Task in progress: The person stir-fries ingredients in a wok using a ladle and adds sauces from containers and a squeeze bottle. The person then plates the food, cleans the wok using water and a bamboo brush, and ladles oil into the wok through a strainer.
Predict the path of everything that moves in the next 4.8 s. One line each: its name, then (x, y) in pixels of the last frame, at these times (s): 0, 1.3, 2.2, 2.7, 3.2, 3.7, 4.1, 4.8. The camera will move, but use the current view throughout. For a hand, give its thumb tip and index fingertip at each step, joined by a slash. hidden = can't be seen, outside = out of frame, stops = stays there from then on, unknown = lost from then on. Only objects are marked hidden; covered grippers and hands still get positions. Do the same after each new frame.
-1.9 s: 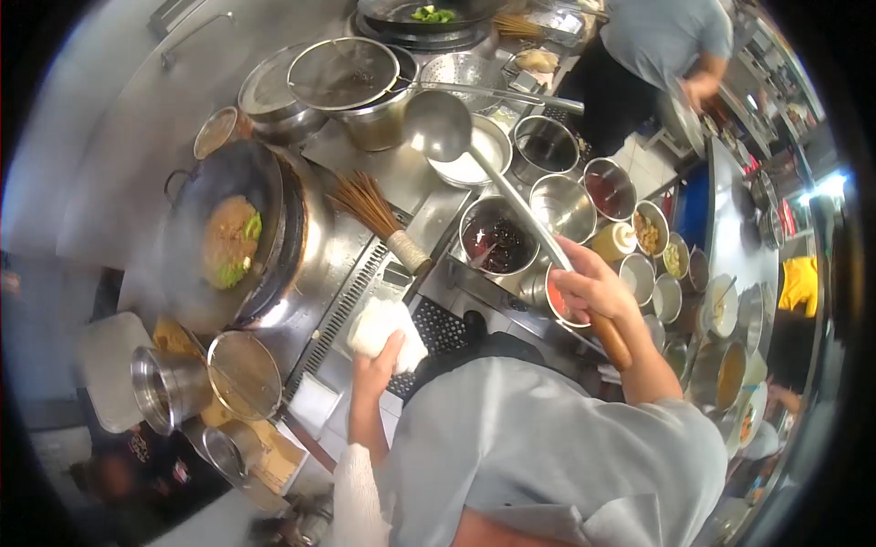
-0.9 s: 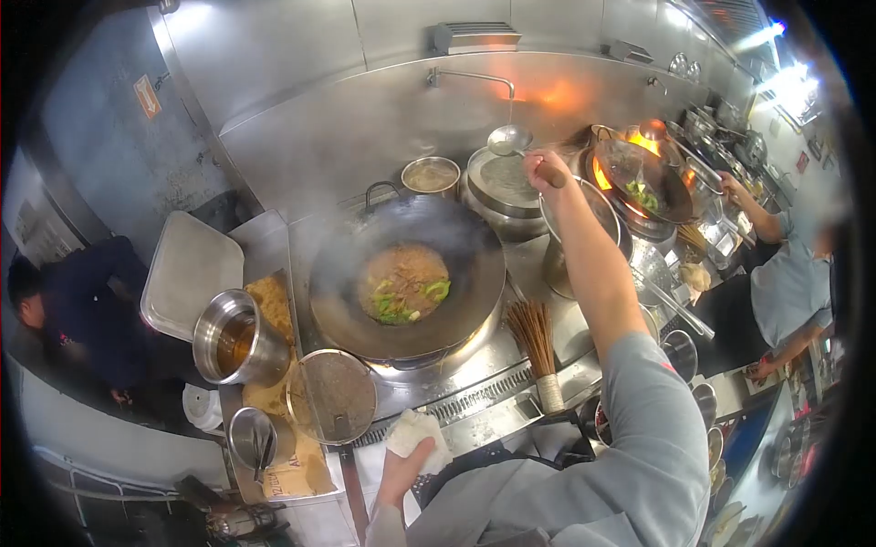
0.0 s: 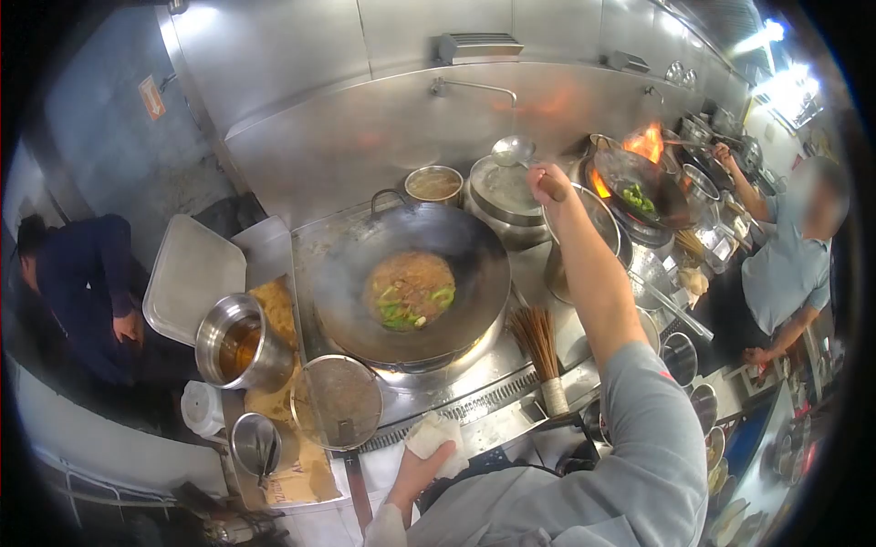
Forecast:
steel ladle with wooden handle: (528, 164) (660, 373) (674, 390) (676, 387) (677, 387) (675, 391) stops
folded white cloth: (435, 440) (536, 432) (597, 345) (597, 345) (597, 348) (517, 431) (490, 447) (598, 349)
left hand: (451, 446)/(443, 424) (544, 432)/(547, 423) (607, 353)/(591, 337) (607, 353)/(592, 336) (607, 354)/(589, 338) (533, 431)/(525, 416) (506, 450)/(501, 433) (593, 338)/(602, 333)
right hand: (531, 164)/(536, 167) (683, 391)/(677, 394) (683, 437)/(683, 414) (690, 429)/(684, 410) (694, 429)/(686, 412) (695, 432)/(690, 421) (670, 436)/(671, 414) (679, 438)/(677, 416)

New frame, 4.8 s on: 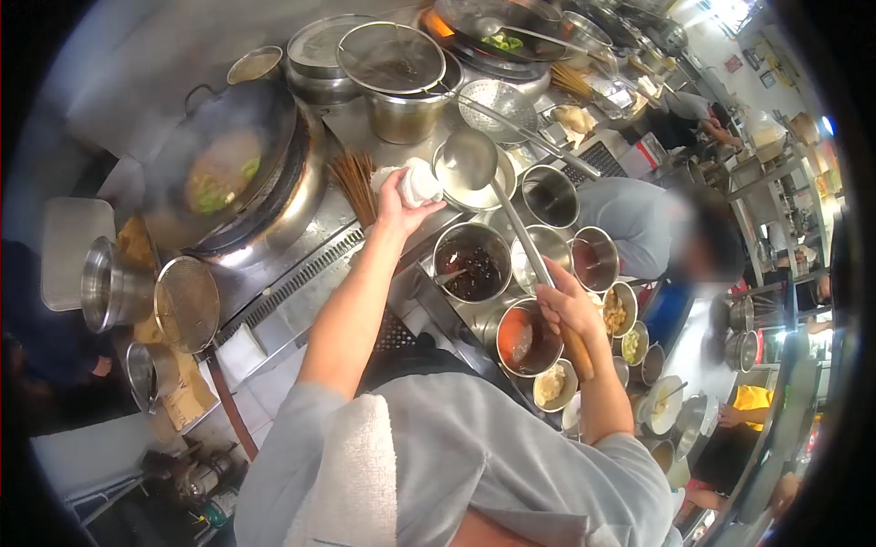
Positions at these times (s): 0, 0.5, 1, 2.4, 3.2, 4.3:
steel ladle with wooden handle: (517, 228) (528, 235) (527, 234) (230, 159) (225, 191) (261, 194)
folded white cloth: (416, 183) (418, 183) (375, 252) (235, 380) (239, 375) (225, 239)
left hand: (402, 169)/(420, 164) (405, 170)/(421, 164) (355, 239)/(387, 231) (227, 383)/(233, 349) (228, 377)/(235, 345) (220, 230)/(228, 228)
right hand: (540, 289)/(539, 260) (562, 288)/(550, 266) (553, 307)/(546, 277) (262, 205)/(261, 174) (266, 217)/(255, 197) (328, 226)/(291, 191)

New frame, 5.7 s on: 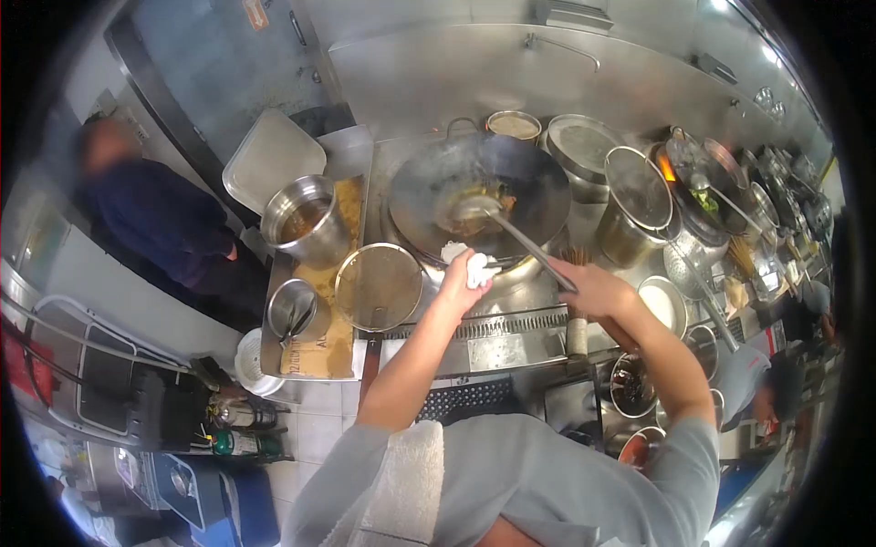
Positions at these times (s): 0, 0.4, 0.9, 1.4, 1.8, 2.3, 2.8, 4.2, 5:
steel ladle with wooden handle: (528, 248) (538, 260) (535, 241) (548, 236) (381, 221) (313, 223) (489, 225) (524, 223) (524, 223)
folded white cloth: (469, 265) (464, 270) (470, 287) (446, 298) (399, 373) (344, 379) (407, 374) (408, 356) (388, 386)
left hand: (472, 255)/(479, 259) (464, 255)/(472, 260) (469, 269)/(481, 274) (430, 272)/(453, 279) (392, 365)/(417, 356) (352, 383)/(348, 348) (410, 379)/(426, 359) (429, 364)/(409, 318) (410, 389)/(387, 353)
right hand: (563, 298)/(548, 254) (582, 318)/(570, 269) (564, 311)/(565, 263) (561, 318)/(563, 290) (406, 259)/(401, 241) (329, 258)/(334, 231) (501, 272)/(513, 237) (641, 4)/outside (680, 33)/outside

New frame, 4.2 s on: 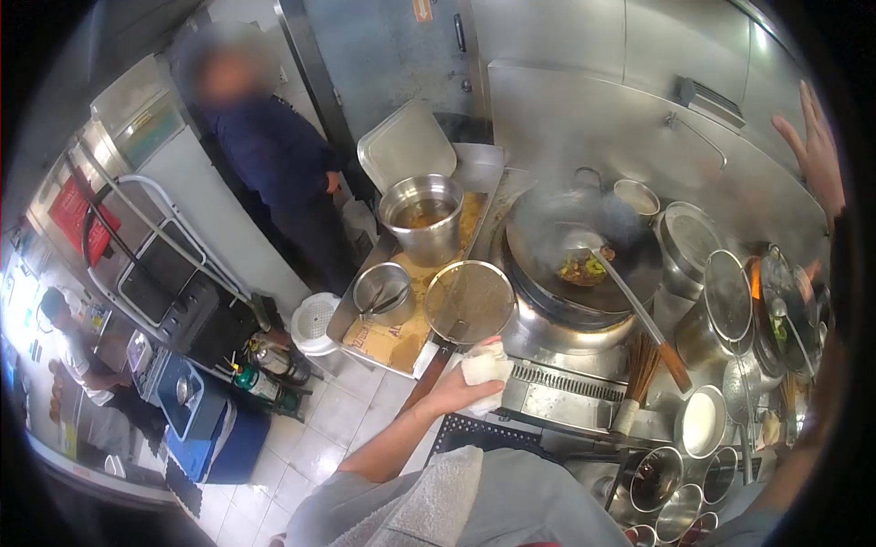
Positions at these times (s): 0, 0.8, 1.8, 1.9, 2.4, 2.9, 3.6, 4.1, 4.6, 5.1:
steel ladle with wooden handle: (627, 294) (627, 294) (627, 294) (627, 294) (627, 294) (624, 287) (626, 305) (629, 316) (632, 328) (639, 332)
folded white cloth: (485, 373) (450, 393) (481, 403) (482, 403) (479, 405) (505, 374) (563, 306) (570, 313) (561, 332) (560, 322)
left hand: (500, 387)/(499, 340) (470, 404)/(462, 364) (495, 416)/(495, 376) (495, 416)/(494, 375) (491, 417)/(490, 377) (509, 359)/(531, 367) (575, 288)/(576, 298) (576, 309)/(580, 312) (570, 315)/(574, 319) (569, 309)/(573, 315)

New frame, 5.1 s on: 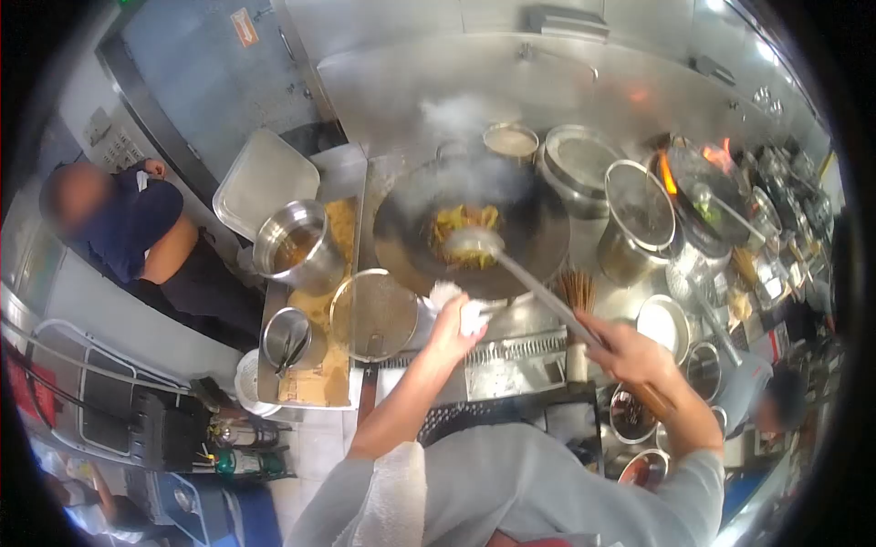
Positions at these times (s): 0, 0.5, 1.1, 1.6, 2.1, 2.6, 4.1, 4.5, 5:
steel ladle with wooden handle: (545, 297) (543, 279) (541, 291) (539, 289) (481, 313) (487, 310) (522, 326) (523, 304) (525, 289)
folded white cloth: (461, 309) (464, 317) (457, 302) (442, 320) (449, 337) (453, 338) (451, 324) (462, 300) (470, 356)
black wok with loop handles: (471, 228) (469, 231) (470, 227) (470, 236) (478, 237) (479, 248) (492, 238) (484, 223) (480, 252)
left hand: (465, 292)/(472, 297) (467, 306)/(474, 308) (466, 291)/(472, 294) (447, 313)/(455, 317) (458, 338)/(460, 332) (461, 331)/(468, 334) (458, 306)/(472, 311) (464, 291)/(472, 294) (476, 333)/(483, 329)
right hand: (589, 357)/(584, 318) (580, 337)/(575, 295) (580, 341)/(574, 300) (551, 362)/(557, 325) (498, 337)/(497, 345) (508, 350)/(500, 336) (532, 383)/(529, 361) (549, 361)/(546, 312) (548, 350)/(550, 302)

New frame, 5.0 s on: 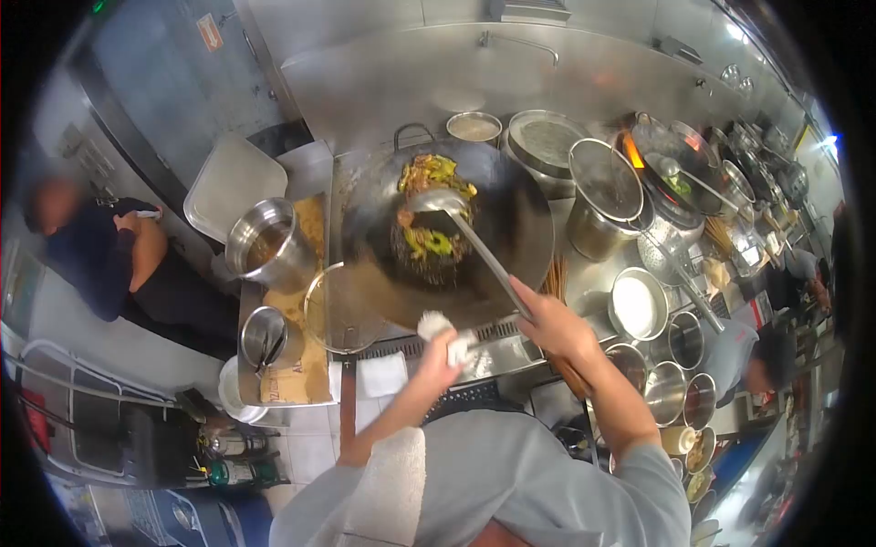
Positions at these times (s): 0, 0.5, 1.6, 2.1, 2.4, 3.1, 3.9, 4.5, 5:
steel ladle with wooden handle: (493, 264) (532, 240) (503, 280) (494, 447) outside hidden outside hidden hidden
folded white cloth: (445, 338) (426, 308) (425, 314) (377, 400) (375, 475) outside (348, 544) outside outside
black wok with loop handles: (448, 235) (430, 206) (446, 226) (482, 326) (513, 467) outside outside outside outside
left hand: (449, 314)/(456, 310) (436, 306)/(441, 304) (432, 308)/(437, 311) (381, 402)/(389, 403) (375, 477)/(380, 480) outside outside/(364, 546) outside outside
right hand: (522, 323)/(519, 275) (549, 308)/(554, 275) (534, 317)/(526, 309) (476, 527)/(489, 486) outside unknown

